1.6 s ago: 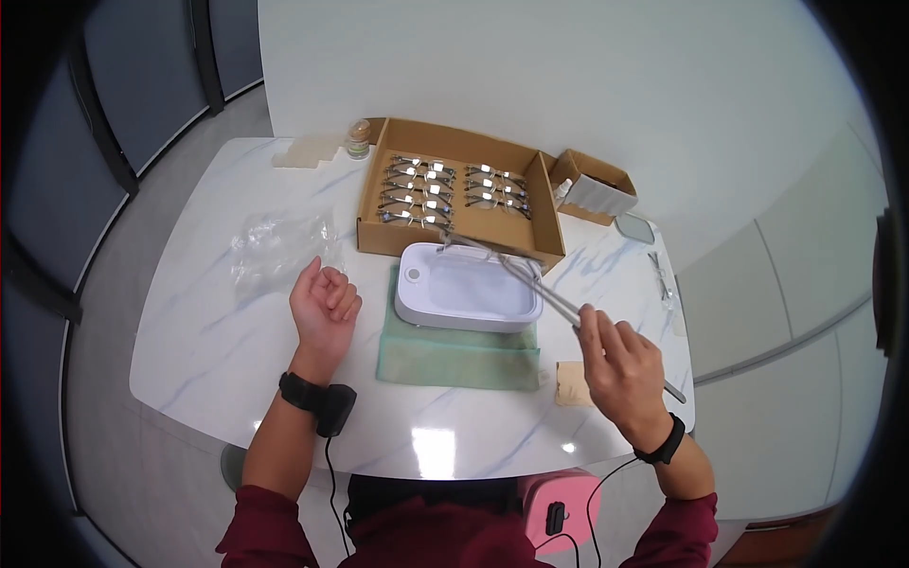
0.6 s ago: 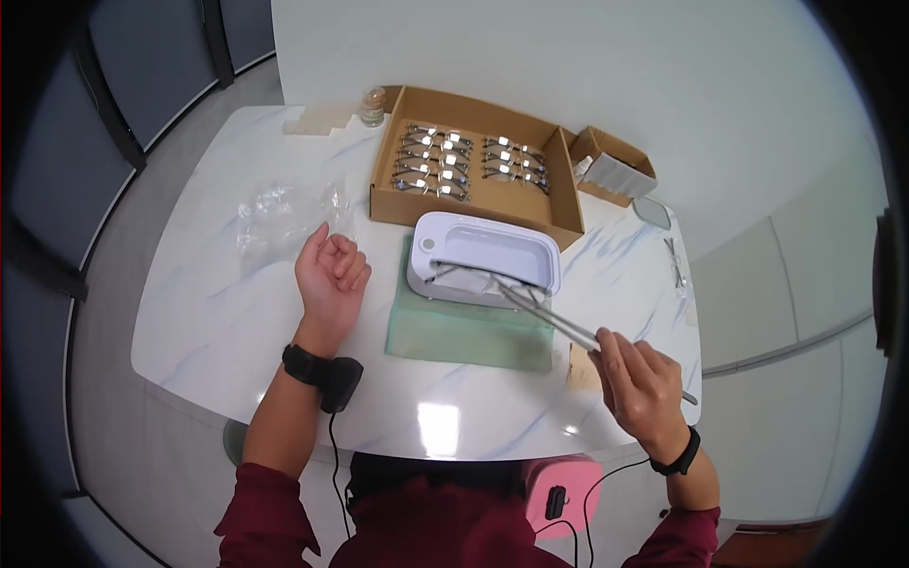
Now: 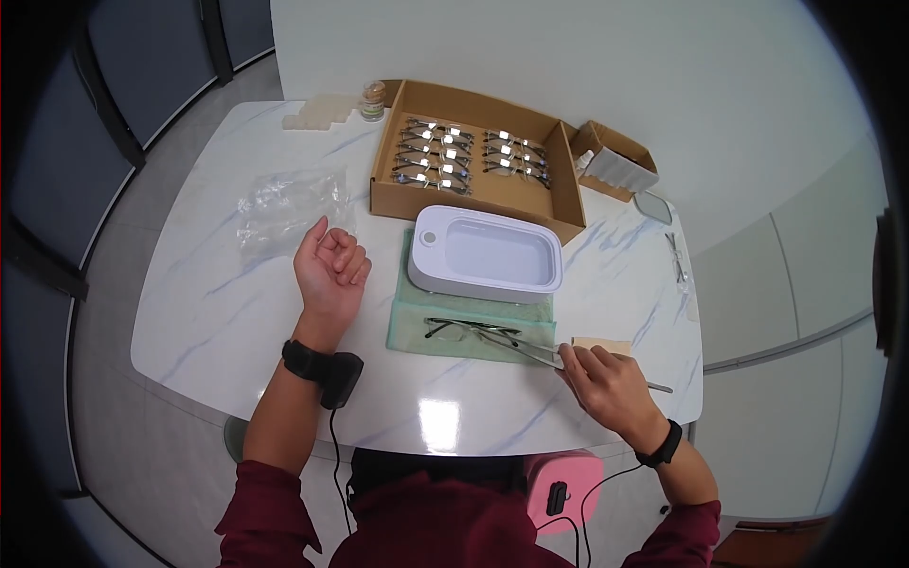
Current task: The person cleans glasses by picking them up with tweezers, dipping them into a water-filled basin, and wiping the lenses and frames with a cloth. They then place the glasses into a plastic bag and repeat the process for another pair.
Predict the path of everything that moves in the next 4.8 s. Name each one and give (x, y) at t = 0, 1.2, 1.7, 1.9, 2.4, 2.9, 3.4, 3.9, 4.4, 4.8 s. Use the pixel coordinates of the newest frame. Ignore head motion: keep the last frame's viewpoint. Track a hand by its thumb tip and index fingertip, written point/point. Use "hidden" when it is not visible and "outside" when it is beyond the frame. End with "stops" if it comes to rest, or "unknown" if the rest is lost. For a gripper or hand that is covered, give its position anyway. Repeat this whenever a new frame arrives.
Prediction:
long metal tweezers: (565, 361) (596, 377) (599, 372) (623, 345) (610, 287) stops
beige cleaning cloth: (601, 351) (601, 351) (601, 351) (601, 351) (601, 351) (601, 351) (601, 351) (614, 399) (495, 451) (481, 435)
right hand: (569, 374)/(569, 349) (602, 372)/(593, 400) (600, 386)/(609, 376) (618, 358)/(629, 348) (607, 295)/(616, 289) (609, 298)/(616, 284) (627, 376)/(627, 368) (652, 376)/(647, 377) (547, 454)/(552, 446) (527, 454)/(520, 429)

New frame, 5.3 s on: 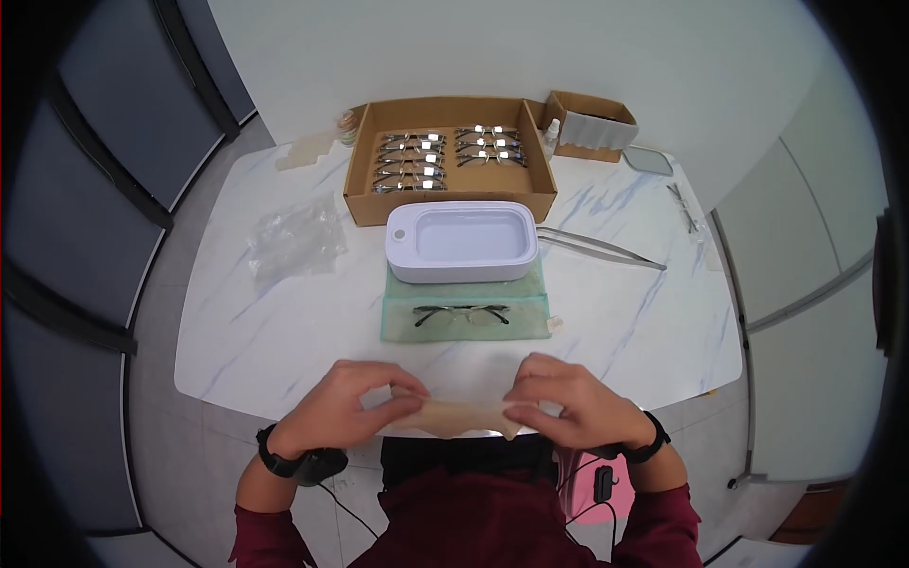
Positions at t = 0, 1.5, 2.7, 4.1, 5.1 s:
eyeglasses with black temples: (462, 314) (460, 303) (460, 235) (490, 215) (498, 233)
beige cleaning cloth: (463, 417) (464, 334) (462, 279) (494, 252) (505, 263)
left hand: (417, 405)/(422, 393) (439, 341)/(438, 337) (444, 274)/(436, 254) (483, 230)/(474, 229) (476, 263)/(467, 256)
right hand: (513, 413)/(512, 406) (503, 349)/(504, 336) (486, 276)/(489, 250) (510, 233)/(507, 220) (545, 241)/(545, 244)

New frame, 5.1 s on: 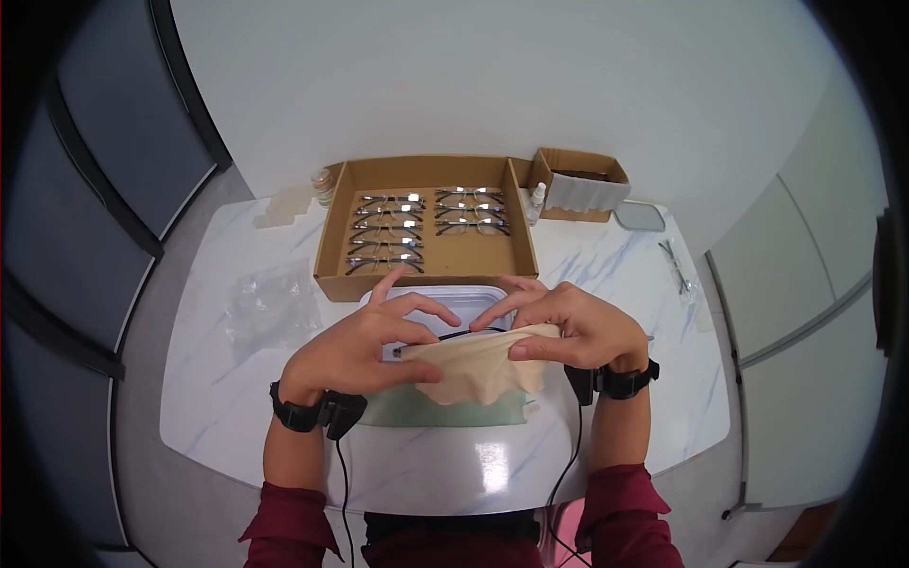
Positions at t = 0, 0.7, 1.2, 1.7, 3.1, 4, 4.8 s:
eyeglasses with black temples: (469, 334) (477, 321) (460, 334) hidden (396, 309) (387, 312) (442, 335)
beige cleaning cloth: (476, 365) (466, 358) (466, 367) (467, 361) (495, 317) (475, 332) (514, 339)
left hand: (440, 378)/(432, 368) (436, 352)/(424, 362) (437, 374)/(432, 361) (430, 350)/(428, 356) (349, 337)/(326, 326) (424, 341)/(431, 325) (426, 344)/(424, 336)
right hand: (514, 360)/(516, 358) (499, 346)/(485, 338) (489, 369)/(489, 355) (504, 351)/(488, 347) (529, 301)/(511, 313) (498, 332)/(489, 328) (545, 340)/(532, 343)

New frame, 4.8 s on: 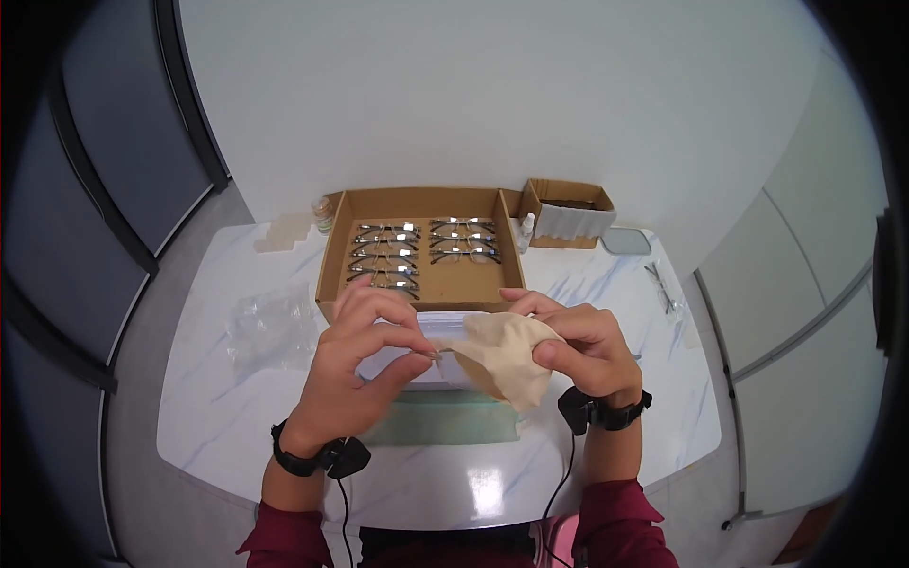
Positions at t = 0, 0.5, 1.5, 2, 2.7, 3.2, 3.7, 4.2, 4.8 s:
eyeglasses with black temples: (442, 354) (446, 386) (377, 291) (372, 284) (422, 287) (426, 298) (415, 297) (359, 277) (331, 266)
beige cleaning cloth: (506, 356) (506, 374) (502, 319) (575, 274) (435, 324) (441, 389) (431, 362) (474, 327) (521, 288)
left hand: (427, 362)/(425, 354) (433, 384)/(432, 388) (339, 295)/(351, 336) (342, 284)/(369, 290) (393, 288)/(422, 295) (402, 290)/(423, 296) (391, 290)/(418, 304) (329, 277)/(358, 295) (308, 265)/(335, 269)
right hand: (533, 357)/(521, 360) (530, 371)/(515, 379) (538, 303)/(515, 320) (589, 256)/(576, 271) (445, 375)/(450, 365) (446, 385)/(442, 363) (443, 365)/(437, 350) (473, 334)/(465, 318) (539, 272)/(533, 259)

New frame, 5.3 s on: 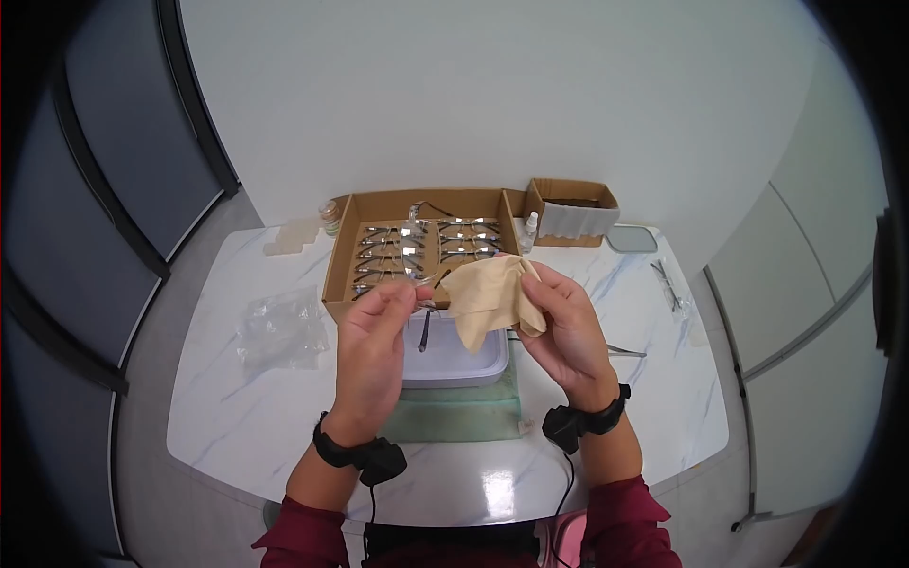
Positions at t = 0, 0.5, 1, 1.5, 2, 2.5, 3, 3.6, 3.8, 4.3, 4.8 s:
eyeglasses with black temples: (420, 281) (442, 304) (426, 288) (426, 299) (403, 281) (410, 286) (475, 318) (539, 330) (534, 336) (516, 322) (527, 325)
beige cleaning cloth: (491, 297) (510, 284) (498, 297) (473, 315) (459, 292) (475, 294) (567, 286) (577, 313) (563, 314) (529, 301) (529, 305)
left hand: (401, 293)/(418, 286) (431, 307)/(451, 308) (413, 292)/(435, 288) (415, 301)/(431, 298) (383, 286)/(403, 277) (394, 290)/(417, 287) (460, 321)/(479, 330) (536, 339)/(556, 340) (540, 340)/(560, 329) (530, 338)/(539, 314) (530, 340)/(546, 324)
right hand: (535, 270)/(499, 259) (551, 274)/(527, 240) (532, 310)/(517, 245) (526, 317)/(500, 288) (511, 277)/(493, 266) (524, 270)/(511, 271) (583, 259)/(578, 256) (594, 281)/(571, 264) (585, 293)/(564, 272) (545, 291)/(564, 300) (550, 288)/(524, 286)

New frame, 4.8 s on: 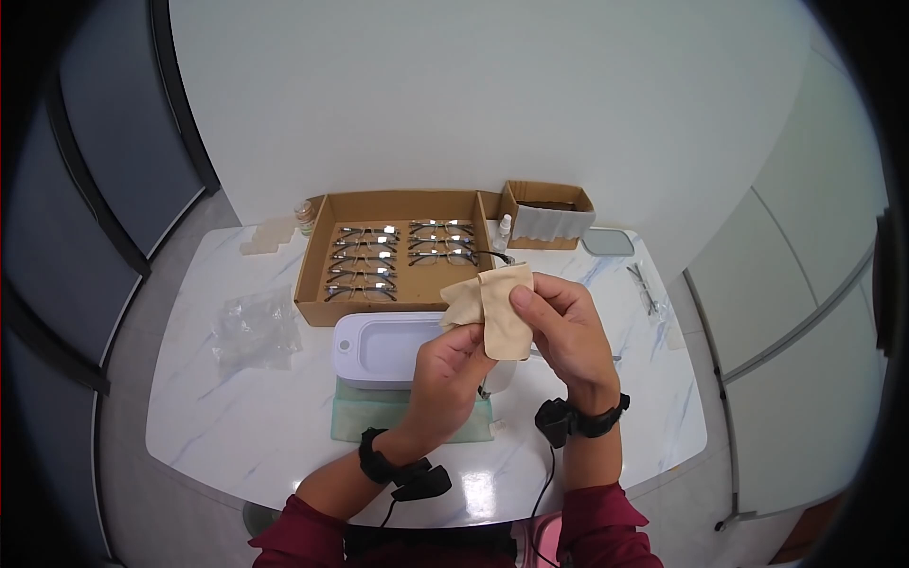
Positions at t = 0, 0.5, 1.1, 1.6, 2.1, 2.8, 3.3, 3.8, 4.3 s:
eyeglasses with black temples: (491, 328) (493, 326) (480, 324) (481, 320) (487, 322) (489, 327) (491, 326) (459, 316) (471, 320)
beige cleaning cloth: (493, 308) (492, 302) (479, 300) (481, 304) (499, 286) (494, 303) (495, 303) (457, 298) (472, 297)
left hand: (495, 344)/(512, 328) (494, 340)/(516, 330) (479, 333)/(502, 334) (479, 332)/(498, 338) (488, 341)/(503, 345) (488, 339)/(507, 350) (491, 345)/(505, 354) (451, 324)/(474, 326) (469, 333)/(489, 346)
right hand: (514, 291)/(489, 289) (518, 292)/(496, 283) (505, 279)/(481, 290) (501, 294)/(481, 290) (545, 272)/(510, 278) (530, 284)/(503, 282) (524, 292)/(502, 290) (472, 309)/(456, 298) (507, 295)/(480, 309)

